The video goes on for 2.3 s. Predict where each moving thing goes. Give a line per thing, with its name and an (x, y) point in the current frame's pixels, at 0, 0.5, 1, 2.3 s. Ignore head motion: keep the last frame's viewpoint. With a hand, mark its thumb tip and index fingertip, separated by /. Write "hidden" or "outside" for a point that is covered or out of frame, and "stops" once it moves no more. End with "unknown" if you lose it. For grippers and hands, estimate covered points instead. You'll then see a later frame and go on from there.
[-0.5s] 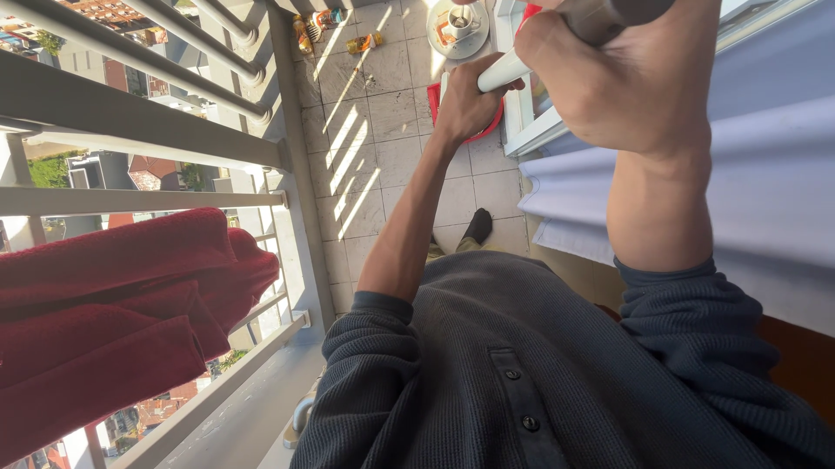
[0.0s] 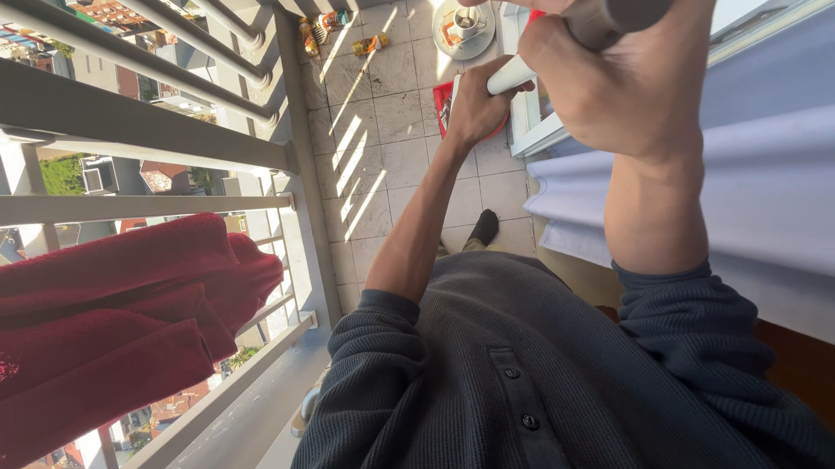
broom with white handle and dark grey cap: (519, 68) (515, 75) (476, 94) (468, 82)
left hand: (514, 82)/(530, 72) (517, 91)/(524, 75) (504, 100)/(494, 75) (479, 98)/(473, 88)
right hand: (563, 17)/(573, 58) (530, 25)/(507, 31) (435, 90)/(388, 80) (429, 85)/(370, 60)

